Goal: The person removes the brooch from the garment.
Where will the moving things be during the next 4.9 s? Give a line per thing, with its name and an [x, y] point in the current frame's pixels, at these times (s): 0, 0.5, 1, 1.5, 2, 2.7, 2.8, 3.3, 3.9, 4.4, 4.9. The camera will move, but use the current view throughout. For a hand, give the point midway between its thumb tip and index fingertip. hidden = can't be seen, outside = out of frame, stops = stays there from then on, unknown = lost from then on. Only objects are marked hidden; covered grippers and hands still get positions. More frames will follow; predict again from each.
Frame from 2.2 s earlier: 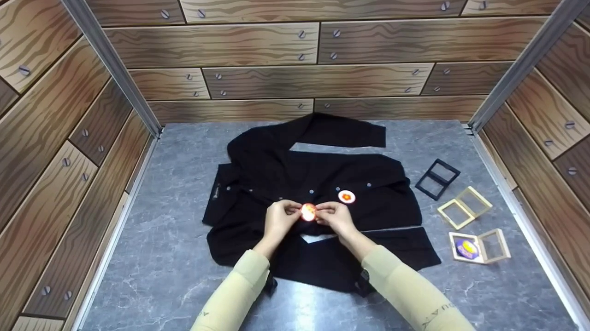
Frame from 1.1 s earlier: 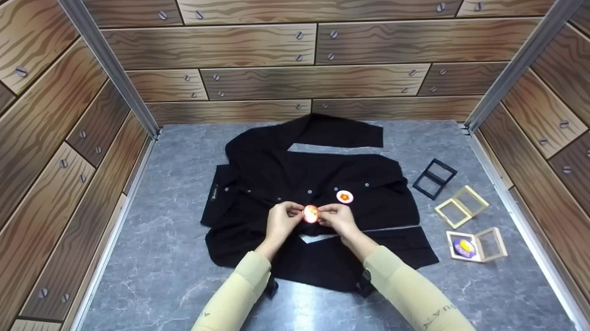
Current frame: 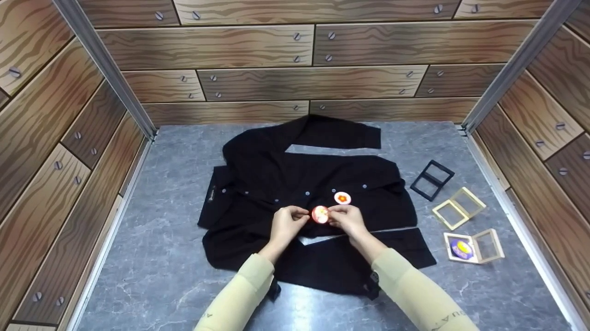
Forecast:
round orange brooch with yellow star: [320, 214] [327, 215] [334, 214] [343, 212] [354, 212] [371, 213] [372, 212] [379, 213] [386, 213] [393, 212] [399, 214]
left hand: [316, 218] [321, 219] [325, 221] [328, 222] [333, 222] [337, 223] [338, 224] [343, 225] [348, 227] [352, 230] [357, 234]
right hand: [335, 216] [342, 216] [348, 217] [357, 214] [368, 214] [382, 215] [384, 215] [391, 216] [398, 216] [406, 216] [411, 217]

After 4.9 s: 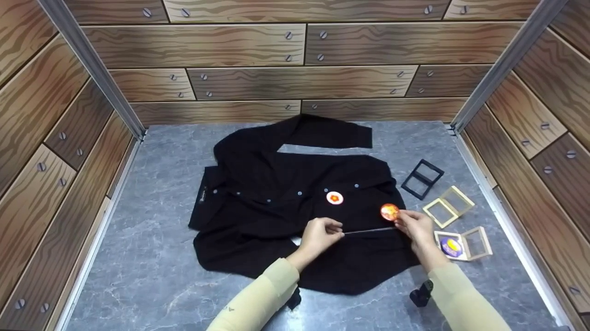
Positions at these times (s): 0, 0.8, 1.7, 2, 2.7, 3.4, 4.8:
round orange brooch with yellow star: [390, 212] [402, 211] [415, 212] [417, 213] [424, 215] [433, 216] [442, 216]
left hand: [349, 233] [355, 232] [363, 235] [366, 238] [371, 241] [377, 247] [382, 251]
right hand: [403, 216] [415, 216] [426, 217] [429, 219] [434, 222] [444, 223] [448, 222]

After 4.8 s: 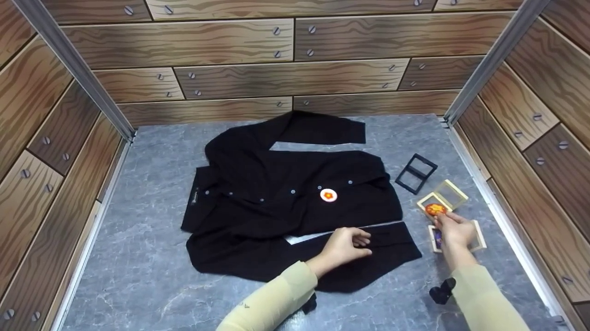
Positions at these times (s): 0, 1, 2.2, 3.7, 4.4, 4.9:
left hand: [376, 247] [369, 240] [360, 233] [350, 224] [347, 220] [343, 216]
right hand: [442, 216] [441, 217] [449, 216] [411, 202] [398, 200] [387, 198]

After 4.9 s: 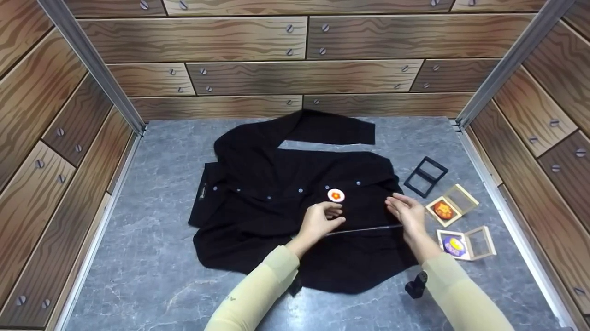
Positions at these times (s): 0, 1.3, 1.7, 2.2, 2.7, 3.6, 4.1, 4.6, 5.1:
left hand: [350, 217] [343, 204] [340, 203] stops
right hand: [396, 200] [368, 201] [361, 202] [358, 200] [355, 199] stops

